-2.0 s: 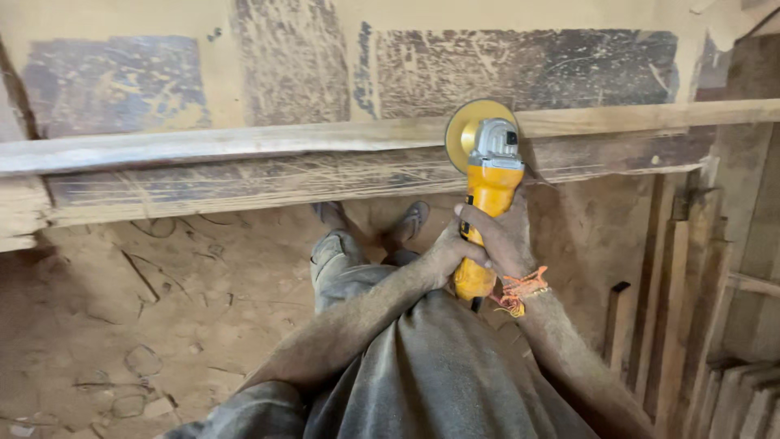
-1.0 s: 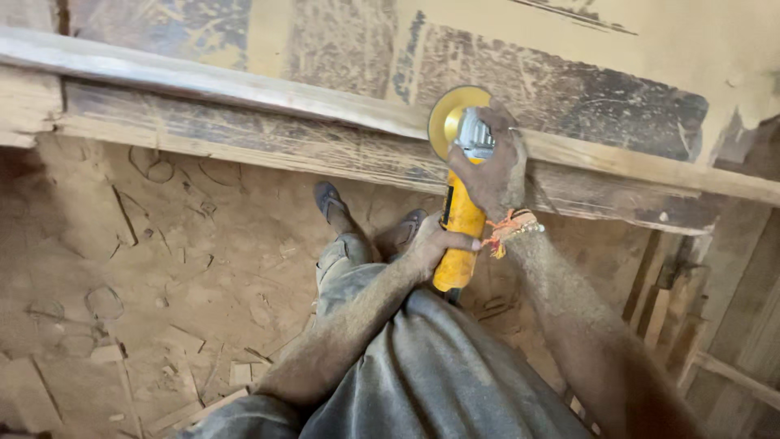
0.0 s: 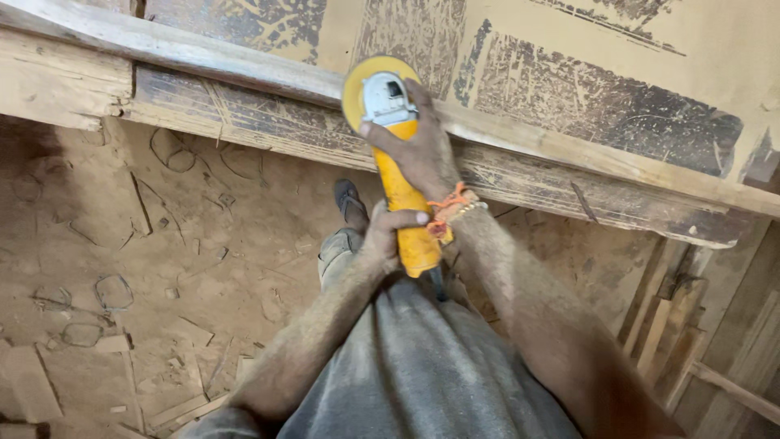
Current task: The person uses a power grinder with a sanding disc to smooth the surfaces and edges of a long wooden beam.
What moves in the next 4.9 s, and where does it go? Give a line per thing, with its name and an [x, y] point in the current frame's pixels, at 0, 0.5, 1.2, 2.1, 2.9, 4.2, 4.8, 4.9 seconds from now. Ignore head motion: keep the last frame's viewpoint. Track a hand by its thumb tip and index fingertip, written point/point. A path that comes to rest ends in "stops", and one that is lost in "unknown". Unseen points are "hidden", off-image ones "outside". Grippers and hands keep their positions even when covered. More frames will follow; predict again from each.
yellow angle grinder with sanding disc: [397, 167] [499, 196] [619, 229] [650, 228] [410, 178] [615, 231] [755, 267] [735, 263]
left hand: [422, 218]/[431, 197] [513, 248]/[520, 230] [618, 280]/[621, 269] [647, 279]/[645, 261] [436, 227]/[441, 211] [611, 277]/[608, 262] [749, 312]/[740, 306] [732, 308]/[722, 298]
right hand: [363, 131]/[408, 81] [481, 163]/[519, 122] [619, 195]/[661, 169] [663, 192]/[700, 167] [376, 144]/[394, 97] [615, 193]/[650, 164] [770, 225]/outside [750, 221]/outside

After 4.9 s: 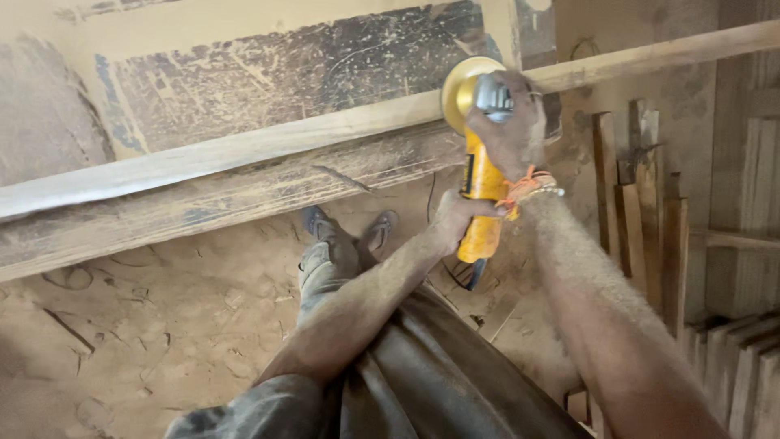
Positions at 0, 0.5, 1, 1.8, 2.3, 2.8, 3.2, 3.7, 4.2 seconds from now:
yellow angle grinder with sanding disc: [486, 160] [296, 188] [297, 193] [593, 138] [560, 144] [403, 183] [480, 166] [621, 132] [698, 112]
left hand: [501, 208]/[502, 199] [329, 236]/[333, 216] [333, 241]/[338, 219] [614, 186]/[609, 176] [587, 191]/[579, 183] [438, 229]/[438, 202] [504, 211]/[506, 196] [639, 177]/[637, 164] [710, 159]/[703, 145]
right hand: [475, 109]/[495, 74] [247, 161]/[256, 112] [248, 172]/[254, 116] [582, 93]/[605, 58] [545, 103]/[568, 64] [372, 167]/[396, 102] [454, 144]/[480, 88] [607, 96]/[629, 58] [699, 65]/[719, 36]

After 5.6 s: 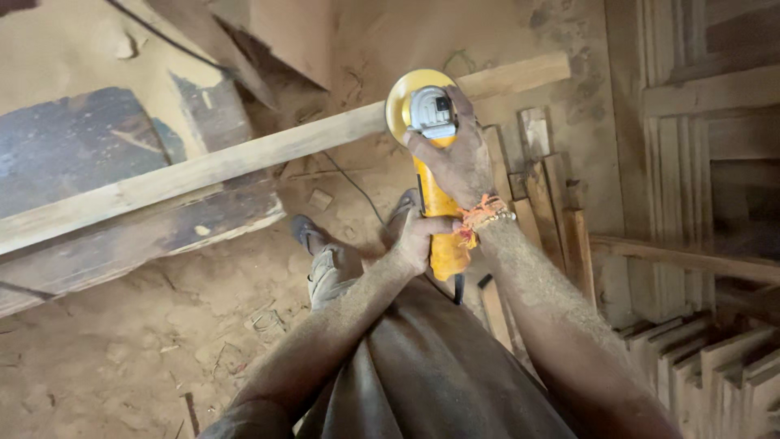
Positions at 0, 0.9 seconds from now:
yellow angle grinder with sanding disc: [438, 176] [481, 160]
left hand: [454, 226]/[462, 212] [493, 209]/[495, 199]
right hand: [409, 137]/[452, 88] [472, 112]/[508, 81]

